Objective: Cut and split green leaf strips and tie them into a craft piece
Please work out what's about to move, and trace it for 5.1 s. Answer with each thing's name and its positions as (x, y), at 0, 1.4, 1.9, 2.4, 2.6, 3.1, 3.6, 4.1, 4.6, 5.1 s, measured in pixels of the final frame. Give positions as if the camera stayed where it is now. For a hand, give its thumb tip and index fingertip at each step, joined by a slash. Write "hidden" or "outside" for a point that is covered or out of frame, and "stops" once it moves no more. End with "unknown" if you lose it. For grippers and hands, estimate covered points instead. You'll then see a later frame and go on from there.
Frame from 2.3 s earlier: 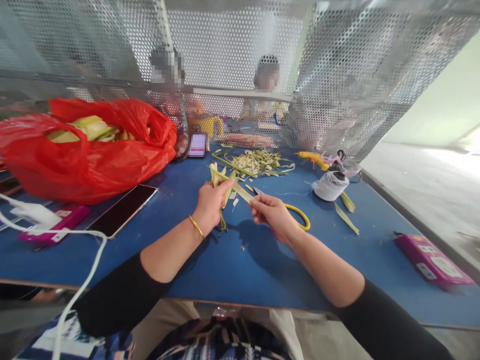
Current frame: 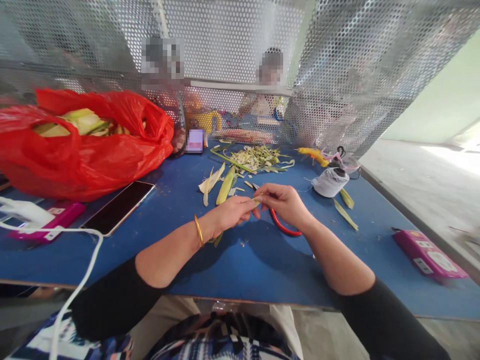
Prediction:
bunch of green leaf strips: (234, 220) (227, 180) (225, 188) (238, 210) (240, 210) (241, 210) (233, 213) stops
left hand: (265, 200)/(259, 218) (238, 180)/(243, 185) (226, 170)/(226, 175) (257, 197)/(250, 210) (254, 191)/(254, 211) (256, 203)/(256, 213) (244, 194)/(247, 201) (244, 196)/(248, 202) (243, 194)/(246, 199) (244, 194)/(248, 196)
right hand: (254, 197)/(254, 199) (250, 199)/(245, 205) (237, 221)/(233, 226) (253, 192)/(252, 195) (255, 192)/(254, 197) (249, 197)/(256, 201) (293, 184)/(291, 184) (288, 187)/(286, 190) (279, 186)/(274, 186) (254, 203)/(248, 204)

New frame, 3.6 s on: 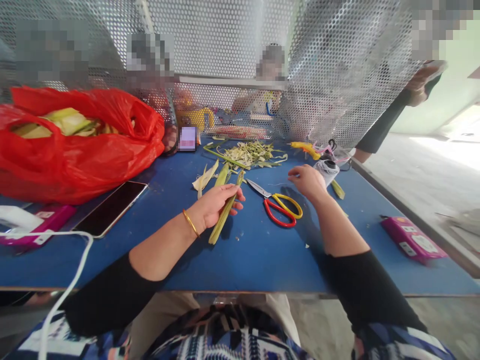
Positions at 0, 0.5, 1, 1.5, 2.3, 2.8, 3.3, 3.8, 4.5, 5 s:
bunch of green leaf strips: (227, 208) (228, 210) (226, 210) (227, 208) (254, 200) (267, 208) (262, 201) (261, 205) (251, 198) (226, 193)
spool of white thread: (327, 172) (327, 172) (311, 176) (312, 177) (319, 171) (321, 179) (306, 177) (309, 180) (313, 184) (297, 182)
left hand: (237, 189)/(240, 196) (238, 191)/(241, 197) (236, 189)/(239, 194) (238, 189)/(241, 191) (265, 179)/(269, 184) (279, 190)/(282, 191) (268, 184)/(273, 184) (270, 186)/(274, 186) (258, 177)/(262, 177) (236, 161)/(241, 167)
right hand: (286, 178)/(284, 178) (282, 181)/(279, 184) (272, 180)/(268, 180) (248, 198)/(241, 198) (289, 184)/(285, 186) (288, 201)/(286, 204) (302, 171)/(307, 170) unknown

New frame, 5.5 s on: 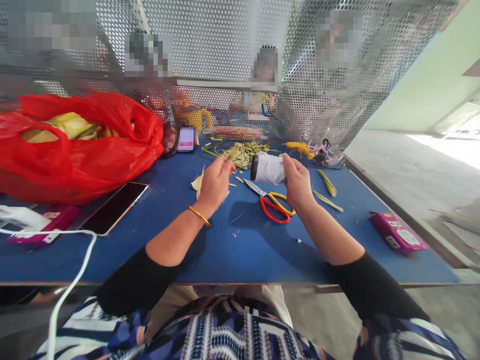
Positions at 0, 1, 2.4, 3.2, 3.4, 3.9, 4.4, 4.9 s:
bunch of green leaf strips: (221, 168) (241, 176) (246, 177) (244, 177) (244, 175) (243, 174) (246, 179) (243, 177)
spool of white thread: (269, 168) (259, 177) (269, 191) (267, 190) (267, 188) (264, 186) stops
left hand: (238, 163)/(235, 173) (256, 183)/(251, 186) (268, 187)/(254, 190) (265, 186)/(252, 189) (265, 184)/(250, 189) (264, 183)/(253, 187) (255, 187)/(249, 189) (256, 185)/(248, 189)
right hand: (282, 153)/(280, 167) (262, 177)/(266, 181) (272, 177)/(276, 183) (270, 177)/(276, 184) (270, 178)/(276, 183) (269, 182)/(271, 182) (260, 183)/(267, 184) (267, 177)/(272, 181)

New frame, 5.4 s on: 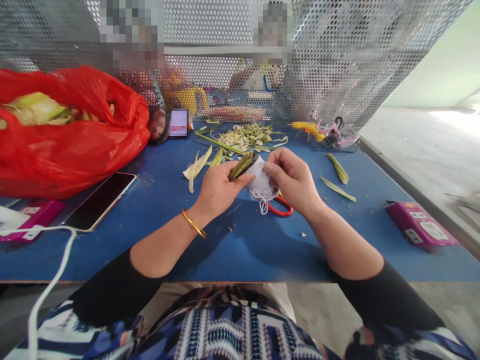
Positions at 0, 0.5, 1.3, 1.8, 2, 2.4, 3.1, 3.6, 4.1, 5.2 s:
left hand: (253, 176)/(244, 180) (254, 170)/(248, 171) (255, 171)/(247, 174) (255, 171)/(248, 175) (254, 173)/(247, 176) (254, 173)/(245, 178) (253, 171)/(248, 174) (254, 169)/(244, 174) (251, 171)/(247, 171) (254, 181)/(246, 185)
right hand: (261, 165)/(270, 172) (264, 166)/(273, 167) (261, 171)/(268, 173) (267, 162)/(275, 169) (268, 158)/(275, 168) (265, 161)/(276, 169) (269, 164)/(277, 172) (266, 176)/(268, 176) (267, 164)/(271, 168) (275, 151)/(282, 162)

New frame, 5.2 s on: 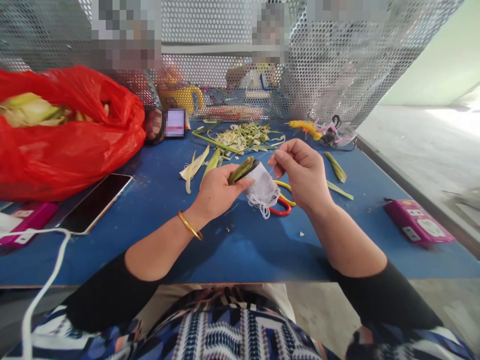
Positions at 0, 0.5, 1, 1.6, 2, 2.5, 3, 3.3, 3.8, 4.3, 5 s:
bunch of green leaf strips: (241, 170) (235, 167) (230, 160) (234, 165) (239, 170) (240, 172) (240, 171) (238, 170) (235, 166) (228, 161) (229, 162)
spool of white thread: (261, 185) (259, 181) (252, 170) (258, 182) (260, 190) (261, 194) (260, 194) (260, 192) (256, 187) (253, 178) (251, 175)
left hand: (251, 181)/(243, 185) (248, 176)/(240, 182) (244, 169)/(234, 176) (251, 174)/(238, 181) (253, 180)/(242, 186) (255, 182)/(243, 187) (256, 182)/(243, 187) (253, 181)/(239, 187) (248, 177)/(232, 183) (248, 170)/(233, 178) (244, 170)/(237, 175)
right hand: (271, 150)/(278, 161) (280, 150)/(290, 161) (249, 201)/(256, 208) (283, 144)/(290, 158) (289, 138)/(294, 153) (296, 136)/(298, 151) (292, 138)/(294, 152) (285, 144)/(290, 138) (260, 175)/(268, 179) (265, 176)/(275, 181) (263, 181)/(263, 179)

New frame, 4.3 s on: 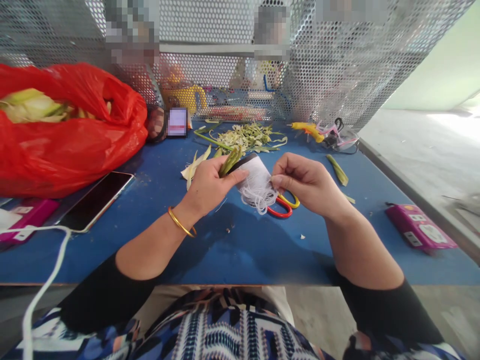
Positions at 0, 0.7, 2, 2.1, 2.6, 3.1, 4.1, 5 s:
bunch of green leaf strips: (230, 162) (232, 163) (238, 167) (237, 168) (236, 166) (234, 165) (216, 151) (224, 161)
spool of white thread: (256, 180) (253, 177) (252, 181) (251, 181) (254, 183) (253, 180) (243, 161) (255, 168)
left hand: (250, 171)/(235, 179) (246, 172)/(239, 176) (247, 176)/(232, 184) (247, 176)/(232, 184) (244, 176)/(234, 182) (241, 173)/(230, 182) (229, 157)/(224, 163) (252, 172)/(242, 177)
right hand: (267, 178)/(277, 183) (265, 183)/(266, 181) (258, 183)/(259, 187) (259, 181)/(259, 184) (271, 167)/(276, 170) (317, 145)/(315, 151) (294, 188)/(304, 194) (263, 172)/(263, 174)

